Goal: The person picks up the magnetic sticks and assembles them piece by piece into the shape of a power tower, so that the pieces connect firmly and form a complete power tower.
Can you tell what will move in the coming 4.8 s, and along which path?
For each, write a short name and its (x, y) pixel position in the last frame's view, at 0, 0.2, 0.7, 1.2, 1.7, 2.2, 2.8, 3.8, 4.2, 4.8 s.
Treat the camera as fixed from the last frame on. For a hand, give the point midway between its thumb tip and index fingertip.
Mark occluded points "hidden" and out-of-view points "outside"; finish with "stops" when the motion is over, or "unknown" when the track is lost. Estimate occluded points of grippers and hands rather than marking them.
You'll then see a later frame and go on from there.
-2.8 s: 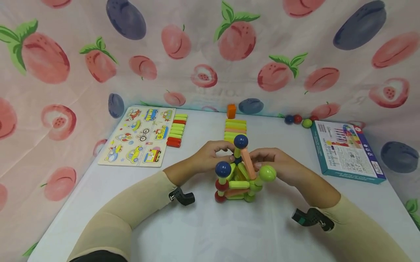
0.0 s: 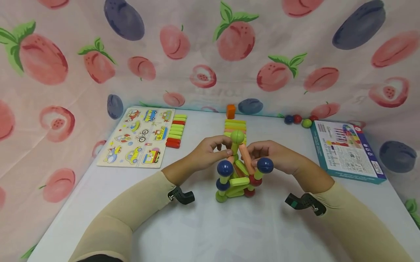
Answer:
long peach magnetic stick: (231, 159) (231, 159) (228, 158) (245, 175) (246, 175) (246, 175) (246, 175) (254, 159) stops
long peach magnetic stick: (246, 159) (246, 159) (244, 157) (233, 161) (232, 161) stops
short red magnetic stick: (173, 145) (173, 145) (173, 145) (173, 145) (173, 145) (173, 145) (173, 145) (173, 145) (176, 146) (198, 126)
left hand: (234, 150) (233, 151) (228, 156) (226, 183) (222, 157) (233, 152) (235, 152) (224, 157) (179, 146) (197, 132)
right hand: (246, 162) (246, 161) (255, 173) (236, 153) (241, 146) (245, 157) (251, 161) stops

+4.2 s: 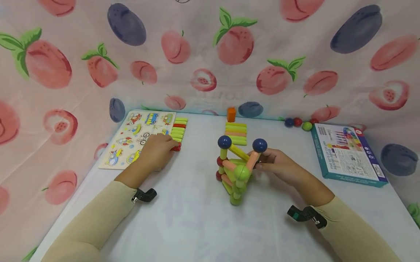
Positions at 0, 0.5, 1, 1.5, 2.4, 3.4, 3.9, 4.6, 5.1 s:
short red magnetic stick: (176, 148) (197, 129) (246, 140) (245, 145) (230, 159) stops
short red magnetic stick: (178, 144) (178, 144) (178, 144) (178, 144) (178, 144) (178, 144) (176, 148) (237, 137) (239, 146)
left hand: (179, 149) (197, 135) (239, 138) (238, 137) (221, 148) (207, 168) (178, 149) (235, 136) (236, 145)
right hand: (251, 161) (251, 162) (252, 161) (252, 159) (264, 161) (249, 158) (249, 158) (249, 158) (259, 148)

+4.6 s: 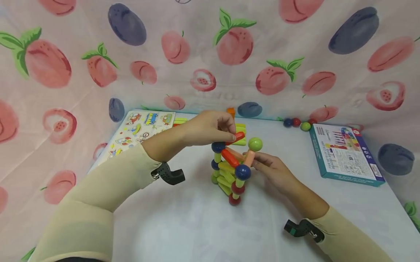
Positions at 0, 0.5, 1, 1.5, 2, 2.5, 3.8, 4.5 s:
long peach magnetic stick: (236, 154) (236, 154) (236, 154) (229, 158) (223, 162) (234, 166) stops
long peach magnetic stick: (249, 159) (249, 159) (249, 159) (238, 149) (234, 151) stops
short red magnetic stick: (230, 158) (230, 158) (230, 158) (233, 159) (246, 155) (248, 152) stops
short red magnetic stick: (237, 137) (238, 146) (234, 145) (225, 145) (227, 152) (234, 155) stops
short light green magnetic stick: (175, 140) (175, 140) (175, 140) (175, 140) (175, 140) (177, 140) (241, 139) (229, 142)
left hand: (235, 136) (236, 145) (230, 137) (218, 166) (222, 176) (176, 141) (239, 139) (222, 140)
right hand: (248, 158) (258, 148) (261, 157) (245, 174) (250, 159) (250, 160) (259, 150) (254, 176)

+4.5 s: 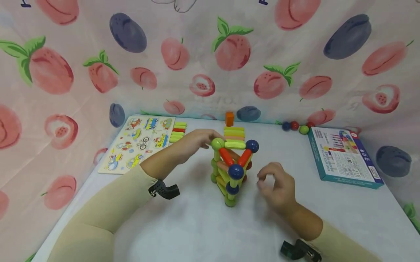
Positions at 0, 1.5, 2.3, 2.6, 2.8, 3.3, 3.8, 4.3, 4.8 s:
short light green magnetic stick: (175, 140) (179, 145) (238, 123) (234, 122) stops
short light green magnetic stick: (176, 136) (176, 136) hidden hidden hidden (179, 140) (213, 132) (214, 143) (214, 143)
left hand: (221, 143) (180, 144) (239, 124) (214, 122) (189, 130) (180, 138) (214, 133) (212, 133) (181, 134)

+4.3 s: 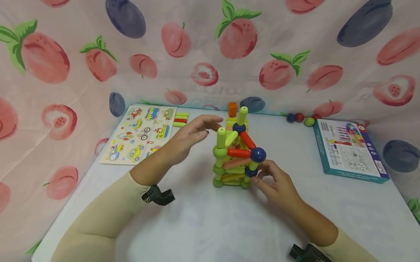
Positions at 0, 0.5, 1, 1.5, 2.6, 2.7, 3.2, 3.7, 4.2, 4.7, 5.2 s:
magnetic stick-and-ball tower: (235, 162) (235, 161) (235, 161) (239, 169) (234, 159) (232, 159) (231, 160) (231, 160) (231, 158) stops
short light green magnetic stick: (179, 124) (183, 125) (189, 125) (265, 140) (256, 143) stops
green magnetic ball: (309, 122) (309, 122) (309, 122) (309, 122) (309, 122) (309, 122) (306, 120) (302, 91) (239, 106) stops
left hand: (215, 126) (183, 126) (192, 125) (265, 138) (227, 127) (229, 127) (216, 124) (218, 127) (238, 113) (211, 125) (216, 140)
right hand: (254, 171) (255, 171) (255, 171) (255, 172) (251, 170) (257, 161) (307, 121) (298, 91) (240, 104) (318, 113) (316, 120)

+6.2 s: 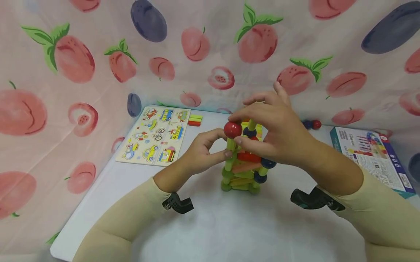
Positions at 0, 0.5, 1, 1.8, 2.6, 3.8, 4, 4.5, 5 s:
red magnetic ball: (316, 124) (316, 124) (317, 125) (282, 133) stops
long light green magnetic stick: hidden hidden hidden hidden hidden (271, 130) (270, 129) (263, 135) (259, 134)
left hand: (233, 147) (229, 145) (230, 149) (230, 149) (201, 127) (249, 130) (253, 123) (255, 122) (245, 131)
right hand: (235, 128) (313, 93) (318, 127) (286, 127) (268, 141) (273, 134) (271, 136) (266, 141) unknown

